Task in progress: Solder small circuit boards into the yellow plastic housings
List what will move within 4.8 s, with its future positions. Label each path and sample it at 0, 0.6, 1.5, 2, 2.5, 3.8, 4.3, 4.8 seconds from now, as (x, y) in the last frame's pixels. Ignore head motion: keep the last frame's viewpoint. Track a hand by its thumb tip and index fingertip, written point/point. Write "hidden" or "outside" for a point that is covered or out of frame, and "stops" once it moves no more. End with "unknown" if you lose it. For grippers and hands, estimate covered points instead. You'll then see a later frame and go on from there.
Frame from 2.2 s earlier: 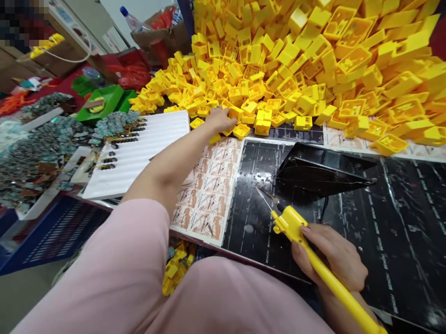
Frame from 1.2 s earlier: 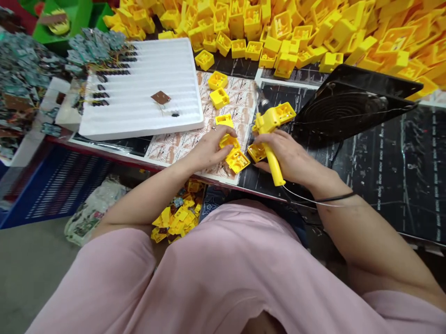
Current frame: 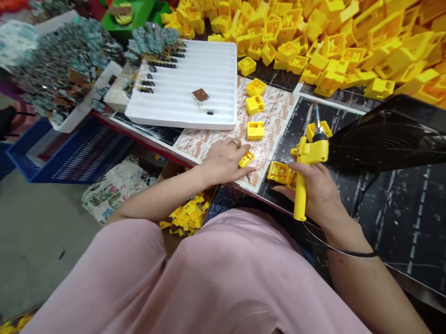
yellow soldering gun: (310, 156) (311, 165) (336, 167) (310, 159) (379, 198) (307, 202) (318, 196) (317, 197)
yellow plastic housing: (246, 160) (263, 174) stops
yellow plastic housing: (294, 180) (298, 185) (299, 187) (292, 184) (311, 184) stops
small wired circuit board: (201, 95) (201, 95) (231, 100) (234, 166) hidden hidden (243, 164) (243, 174)
left hand: (252, 168)/(245, 146) (259, 174)/(260, 170) (228, 100)/(228, 91) (227, 158)/(237, 156) (245, 161)/(245, 162) (253, 173)/(247, 174) (250, 173)/(254, 163) (249, 165)/(247, 169)
right hand: (277, 186)/(286, 167) (284, 188)/(290, 173) (297, 183)/(298, 172) (273, 183)/(277, 172) (379, 210)/(412, 186) (313, 222)/(317, 221) (324, 216)/(323, 206) (315, 205)/(349, 186)

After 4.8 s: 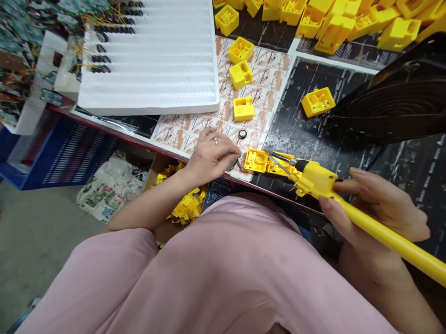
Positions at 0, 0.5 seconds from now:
yellow soldering gun: (317, 183) (306, 185)
right hand: (314, 191)/(357, 170) (306, 198)/(321, 194)

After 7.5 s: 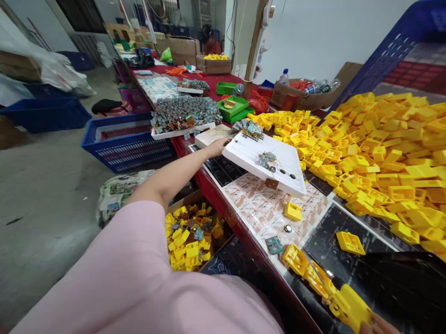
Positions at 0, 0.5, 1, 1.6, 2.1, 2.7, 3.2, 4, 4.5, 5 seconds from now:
yellow soldering gun: hidden hidden (395, 323) (408, 328) (359, 274) (370, 285) (357, 254) (361, 276) (349, 267) outside
yellow plastic housing: (295, 259) (295, 259) (295, 259) (295, 255) (299, 258) (304, 261) stops
yellow plastic housing: hidden (341, 301) (341, 301) (338, 297) (328, 291) (335, 302) hidden hidden hidden (352, 306)
small wired circuit board: (274, 245) (274, 245) (274, 245) (292, 260) (289, 257) (286, 253) (291, 240) hidden hidden hidden
left hand: (234, 149)/(235, 141) (234, 137)/(235, 134) (264, 157)/(256, 149) (303, 275)/(310, 247) (314, 277)/(310, 277) (301, 269)/(299, 253) (308, 237)/(301, 238) (314, 267)/(306, 265) (307, 258)/(300, 258) (307, 256)/(301, 256)

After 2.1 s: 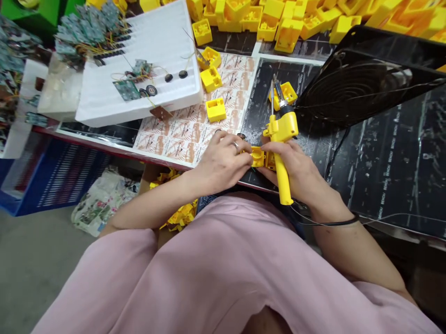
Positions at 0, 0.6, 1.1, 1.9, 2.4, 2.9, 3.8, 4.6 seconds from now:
yellow soldering gun: (282, 130) (289, 134) (268, 113) (275, 133) (271, 131) (375, 177) (288, 179) (312, 176)
small wired circuit board: (233, 159) (232, 157) (226, 145) hidden hidden hidden hidden hidden
left hand: (249, 163)/(249, 164) (238, 164)/(235, 151) (223, 133)/(228, 137) (245, 156)/(242, 157) (238, 152)/(237, 154) (240, 149)/(238, 153) stops
right hand: (260, 167)/(259, 149) (259, 175)/(263, 153) (233, 154)/(240, 134) (253, 161)/(249, 151) (248, 166)/(251, 148) (439, 199)/(396, 153) (286, 191)/(297, 199) (311, 189)/(324, 190)

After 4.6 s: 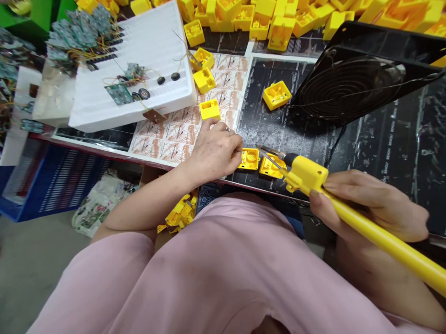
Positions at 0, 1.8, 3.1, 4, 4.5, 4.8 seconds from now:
yellow soldering gun: (307, 177) (307, 186) hidden (305, 145) (298, 145) (296, 145)
yellow plastic housing: (249, 159) (249, 159) (249, 159) (241, 148) (240, 155) (231, 157)
left hand: (238, 148)/(236, 152) (240, 160)/(233, 164) (238, 170)/(241, 148) (242, 131)/(249, 127) (243, 164)/(241, 144) (233, 170)/(257, 146)
right hand: (306, 191)/(319, 192) (334, 223)/(333, 203) unknown

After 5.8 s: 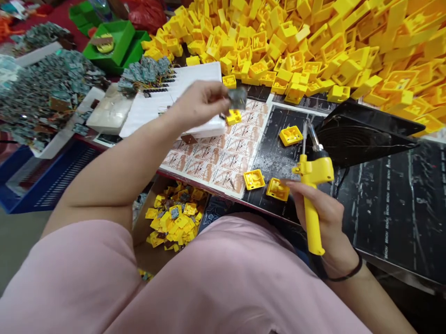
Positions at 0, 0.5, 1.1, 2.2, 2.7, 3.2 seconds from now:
yellow soldering gun: (315, 173) (311, 166) (289, 171) (341, 195) (301, 205) (298, 206)
small wired circuit board: (237, 97) (269, 177) (254, 191) hidden hidden hidden
left hand: (231, 107)/(231, 108) (251, 178)/(248, 149) (267, 179)/(262, 179) (251, 176)/(253, 178) (250, 174)/(249, 174) (250, 175)/(250, 173)
right hand: (288, 191)/(285, 181) (271, 183)/(273, 180) (258, 194)/(267, 190) (344, 216)/(366, 189) (300, 219)/(313, 208) (301, 226)/(308, 224)

